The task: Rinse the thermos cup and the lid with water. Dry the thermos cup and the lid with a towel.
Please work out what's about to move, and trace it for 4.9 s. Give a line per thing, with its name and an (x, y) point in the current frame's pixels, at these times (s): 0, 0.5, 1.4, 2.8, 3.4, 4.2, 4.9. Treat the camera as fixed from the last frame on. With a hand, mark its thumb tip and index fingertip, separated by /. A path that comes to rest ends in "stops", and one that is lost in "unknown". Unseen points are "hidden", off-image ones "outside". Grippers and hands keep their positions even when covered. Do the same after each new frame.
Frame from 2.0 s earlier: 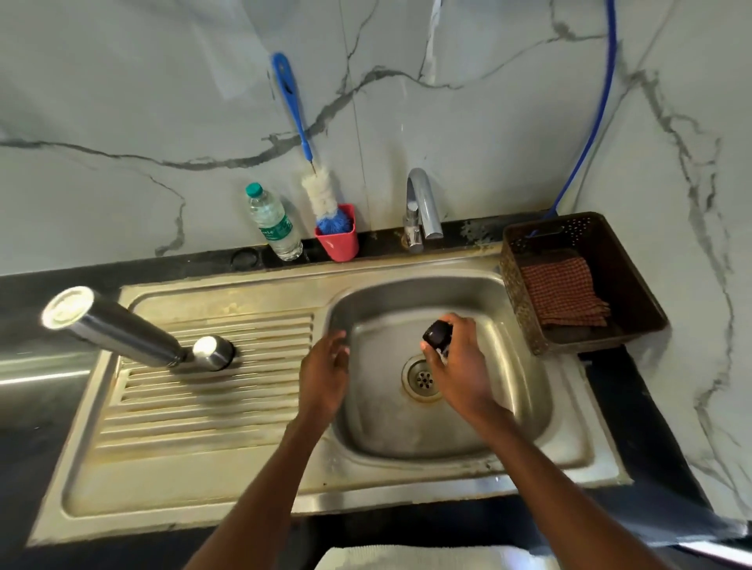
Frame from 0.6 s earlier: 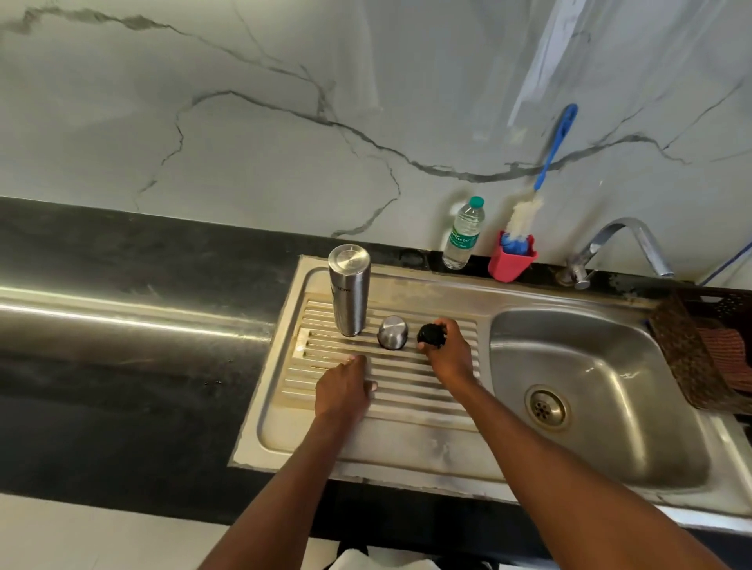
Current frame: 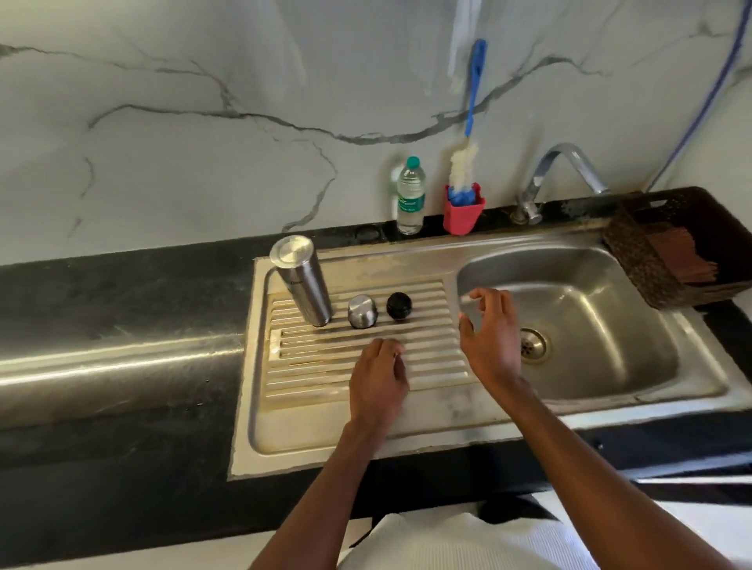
stainless steel thermos: (304, 282) (304, 282) (304, 282) (304, 282) (304, 279) (450, 230) (519, 268)
red checkered towel: (679, 255) (679, 255) (661, 261) (488, 302) (404, 312) (542, 289) (626, 265)
left hand: (398, 362)/(401, 348) (551, 319)/(553, 297) (701, 278)/(680, 241) (446, 284)/(457, 298) (332, 287)/(269, 274) (490, 240)/(447, 212) (559, 252)/(515, 243)
right hand: (463, 319)/(471, 298) (592, 307)/(594, 287) (663, 266)/(648, 232) (482, 287)/(467, 290) (399, 307)/(397, 304) (533, 286)/(541, 273) (617, 264)/(618, 251)

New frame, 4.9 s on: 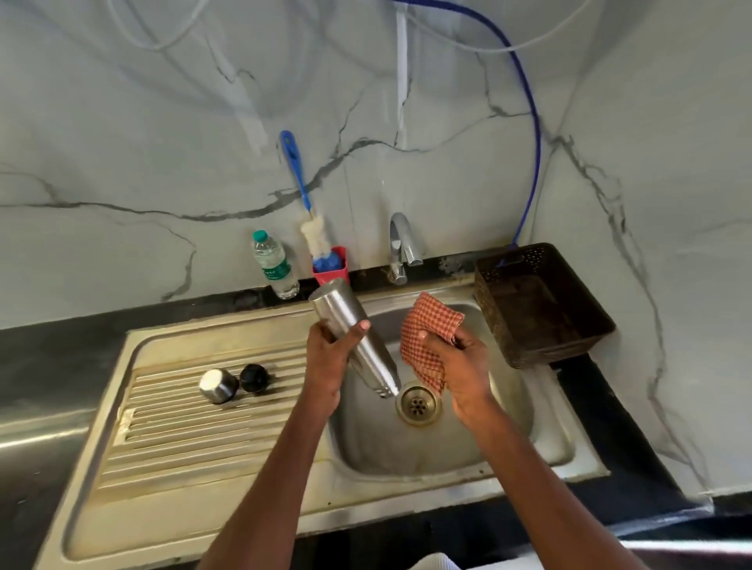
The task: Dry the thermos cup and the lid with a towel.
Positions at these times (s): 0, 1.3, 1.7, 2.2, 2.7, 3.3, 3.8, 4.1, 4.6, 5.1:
stainless steel thermos: (356, 337) (329, 358) (339, 364) (341, 328) (328, 313) (353, 332) (334, 319) (346, 331) (360, 363) (341, 327)
red checkered towel: (429, 337) (291, 314) (299, 311) (319, 352) (324, 335) (339, 305) (318, 339) (329, 291) (328, 300) (320, 356)
left hand: (369, 326)/(341, 314) (292, 324)/(323, 321) (298, 333)/(328, 329) (313, 306)/(339, 318) (298, 294)/(328, 299) (322, 292)/(342, 289) (310, 295)/(323, 295) (315, 292)/(341, 286) (331, 318)/(354, 311) (288, 296)/(339, 306)
right hand: (422, 336)/(428, 321) (291, 336)/(300, 282) (283, 330)/(316, 279) (318, 373)/(325, 320) (328, 359)/(330, 301) (335, 322)/(350, 274) (326, 364)/(314, 312) (326, 308)/(328, 260) (322, 315)/(325, 265) (320, 385)/(316, 330)

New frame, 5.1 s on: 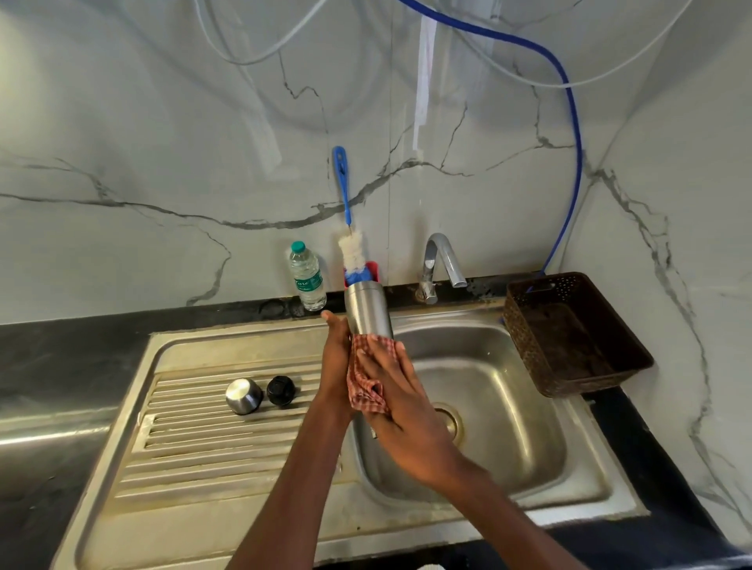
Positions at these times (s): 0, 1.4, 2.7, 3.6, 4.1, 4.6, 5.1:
stainless steel thermos: (374, 343) (376, 364) (390, 366) (381, 357) (394, 360) (391, 363) (396, 355)
red checkered towel: (369, 374) (374, 349) (385, 292) (398, 320) (400, 277) (427, 344) (426, 378)
left hand: (335, 310)/(382, 323) (365, 314)/(376, 323) (369, 310)/(387, 307) (360, 310)/(384, 308) (375, 303)/(393, 301) (385, 300)/(383, 302) (408, 300)/(399, 306)
right hand: (367, 404)/(367, 347) (369, 372)/(372, 322) (375, 298)/(384, 262) (378, 323)/(389, 292) (383, 283)/(395, 258) (412, 330)/(390, 345) (434, 318)/(389, 341)

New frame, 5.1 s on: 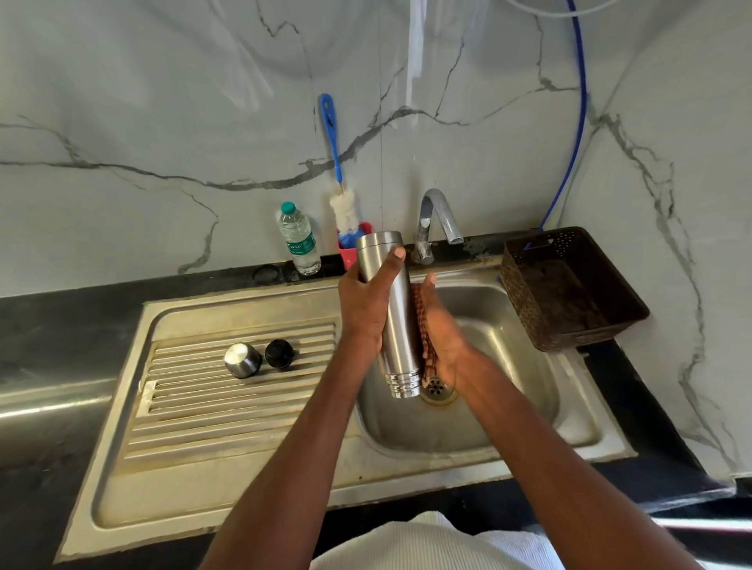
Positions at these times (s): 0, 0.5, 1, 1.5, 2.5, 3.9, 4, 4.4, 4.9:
stainless steel thermos: (392, 314) (377, 293) (368, 299) (374, 291) (377, 278) (385, 307) (382, 299) (343, 300) (371, 329)
red checkered towel: (423, 335) (403, 388) (409, 384) (428, 307) (430, 370) (427, 385) (424, 393) (433, 348) (365, 302)
left hand: (403, 258)/(394, 264) (372, 238)/(368, 248) (352, 244)/(332, 255) (381, 248)/(356, 264) (354, 254)/(371, 251) (384, 264)/(373, 278) (374, 260)/(375, 271) (314, 272)/(328, 272) (350, 294)/(381, 291)
right hand: (429, 275)/(385, 300) (430, 303)/(380, 335) (417, 301)/(385, 329) (420, 301)/(411, 313) (447, 288)/(405, 313) (439, 298)/(408, 331) (432, 305)/(396, 339) (441, 298)/(424, 319) (353, 314)/(359, 271)

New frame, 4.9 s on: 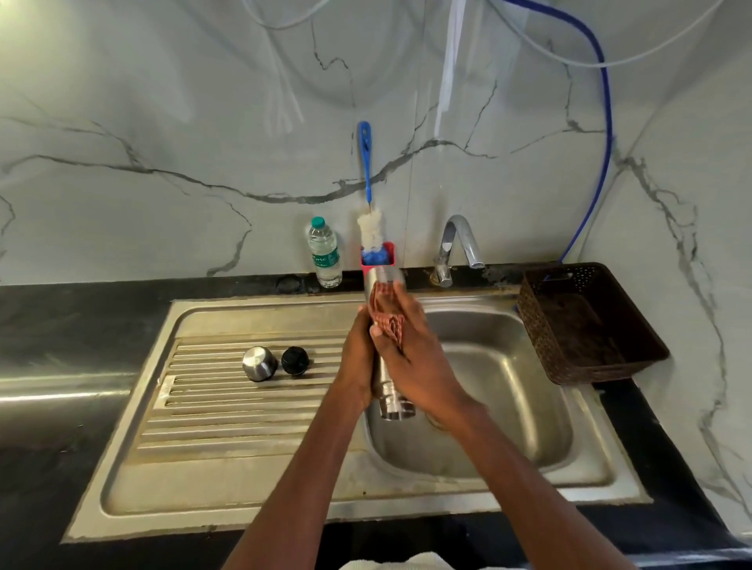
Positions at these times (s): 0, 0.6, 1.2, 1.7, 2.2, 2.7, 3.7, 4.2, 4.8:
stainless steel thermos: (388, 343) (402, 367) (389, 344) (404, 333) (405, 319) (408, 324) (359, 295) (369, 305) (363, 292)
red checkered towel: (387, 315) (392, 300) (432, 276) (437, 266) (447, 247) (450, 247) (400, 336) (423, 373) (423, 352)
left hand: (371, 307)/(401, 307) (391, 303)/(409, 300) (408, 326)/(406, 301) (434, 331)/(416, 278) (431, 323)/(412, 265) (434, 322)/(419, 270) (360, 268)/(332, 293) (366, 273)/(343, 293) (342, 264)/(359, 268)
right hand: (374, 325)/(383, 285) (375, 309)/(377, 276) (418, 264)/(426, 304) (425, 254)/(438, 283) (429, 234)/(441, 274) (449, 226)/(440, 265) (397, 357)/(413, 307) (424, 322)/(400, 344) (431, 304)/(414, 312)

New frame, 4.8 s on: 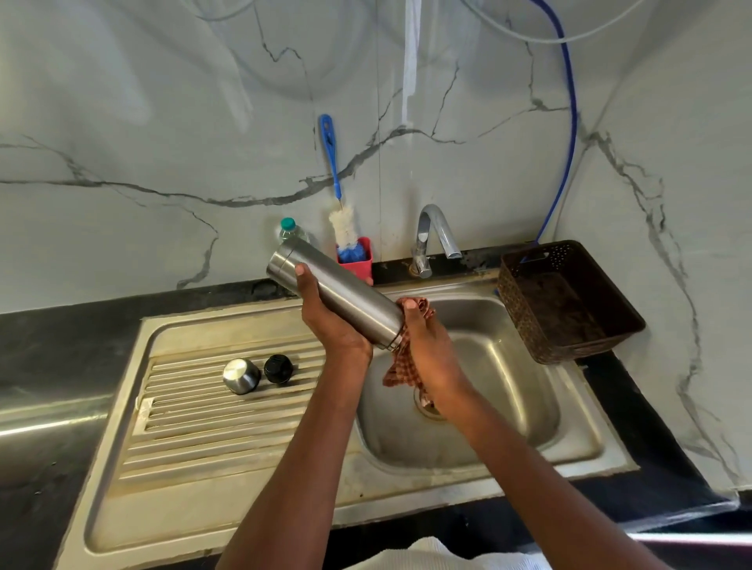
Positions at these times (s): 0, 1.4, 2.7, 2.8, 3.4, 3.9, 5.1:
stainless steel thermos: (340, 295) (368, 346) (359, 319) (356, 314) (368, 348) (385, 345) (396, 357)
red checkered towel: (407, 350) (370, 278) (426, 363) (423, 344) (355, 309) (417, 304) (429, 285)
left hand: (314, 268)/(334, 269) (338, 290)/(373, 289) (341, 277)/(338, 284) (327, 281)/(335, 286) (341, 290)/(384, 295) (376, 286)/(388, 294) (428, 333)/(407, 294)
right hand: (411, 301)/(394, 310) (362, 276)/(368, 249) (425, 310)/(422, 349) (424, 310)/(422, 351) (350, 316)/(342, 295) (401, 282)/(380, 303) (419, 272)/(415, 305)

